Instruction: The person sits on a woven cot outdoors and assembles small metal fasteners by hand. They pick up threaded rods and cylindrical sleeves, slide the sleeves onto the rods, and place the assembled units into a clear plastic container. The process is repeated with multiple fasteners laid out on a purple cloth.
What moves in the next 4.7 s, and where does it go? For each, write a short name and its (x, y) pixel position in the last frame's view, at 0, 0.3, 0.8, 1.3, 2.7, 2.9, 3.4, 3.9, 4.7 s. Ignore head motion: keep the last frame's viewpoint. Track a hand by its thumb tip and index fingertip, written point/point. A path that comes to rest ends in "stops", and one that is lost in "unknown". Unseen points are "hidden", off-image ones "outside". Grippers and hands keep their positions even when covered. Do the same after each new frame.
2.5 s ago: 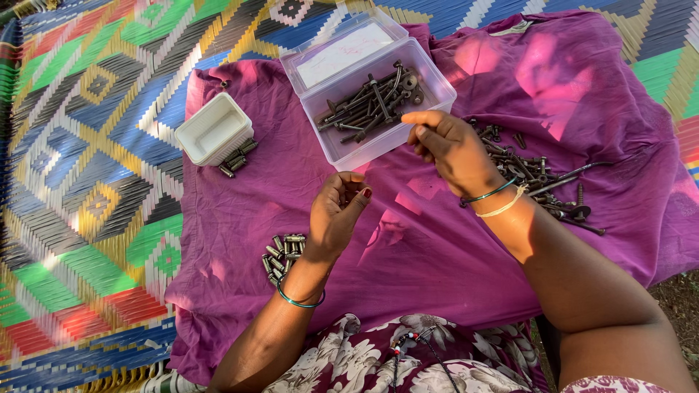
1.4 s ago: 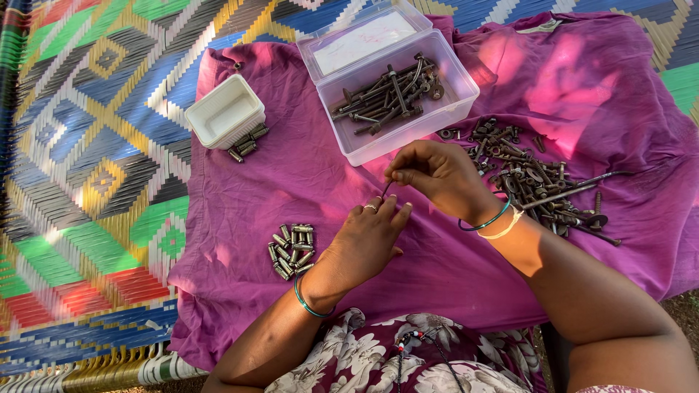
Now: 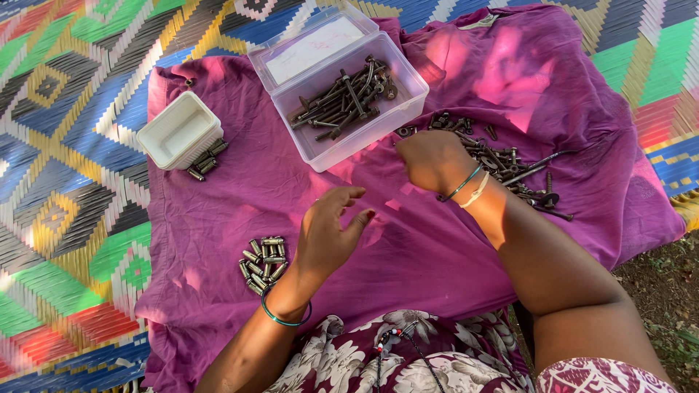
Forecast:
dark metal washer: hidden (347, 197) (326, 169) (297, 132) stops
left hand: (372, 214)/(361, 191) (343, 196)/(353, 189) (284, 181)/(299, 148) (342, 194)/(342, 169) (282, 182)/(310, 145) (315, 177)/(334, 163) (305, 181)/(326, 165) (284, 175)/(317, 152) (328, 188)/(337, 179)
right hand: (408, 166)/(407, 163) (387, 168)/(384, 162) (411, 154)/(401, 147) (394, 173)/(391, 167) (417, 150)/(410, 147) (402, 164)/(398, 158) (388, 154)/(386, 145) (399, 150)/(399, 147) (408, 146)/(405, 147)

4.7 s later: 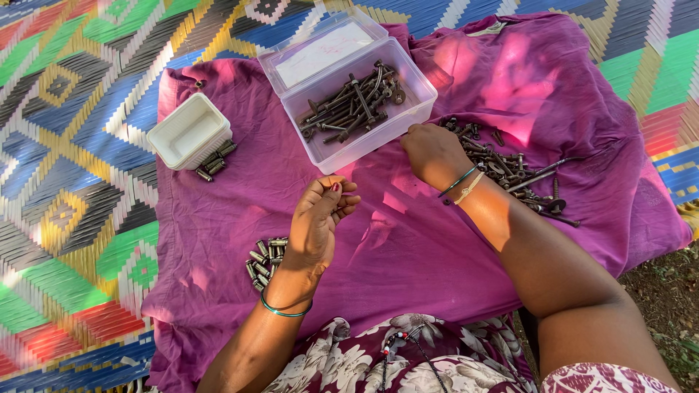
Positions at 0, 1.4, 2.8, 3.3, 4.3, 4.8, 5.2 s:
left hand: (334, 189)/(344, 180) (261, 173)/(323, 146) (331, 180)/(340, 197) (316, 176)/(331, 192) (310, 173)/(337, 164) (323, 179)/(336, 177) (324, 180)/(336, 177)
right hand: (414, 149)/(410, 149) (394, 153)/(392, 145) (377, 162)/(371, 155) (382, 155)/(378, 148) (415, 126)/(413, 120) (425, 137)/(411, 129) (430, 148)/(415, 140)

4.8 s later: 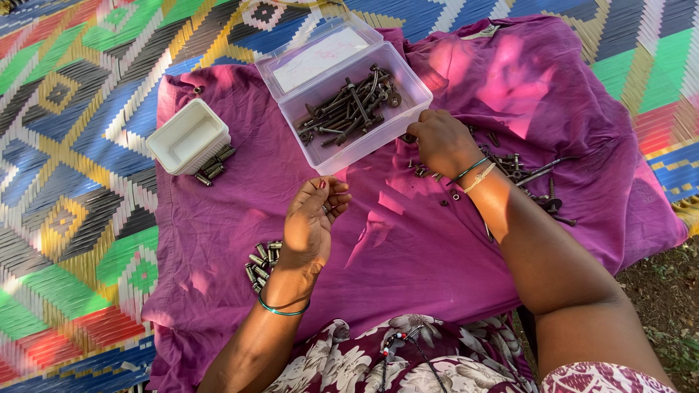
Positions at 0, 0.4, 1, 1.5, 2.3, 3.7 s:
left hand: (322, 184)/(335, 182) (323, 185)/(335, 182) (327, 185)/(338, 181) (327, 185)/(338, 181) (360, 218)/(361, 208) (394, 159)/(378, 134)
right hand: (422, 141)/(409, 134) (428, 153)/(413, 144) (412, 153)/(402, 141) (438, 144)/(428, 141) (477, 143)/(470, 133) (475, 109)/(487, 90)

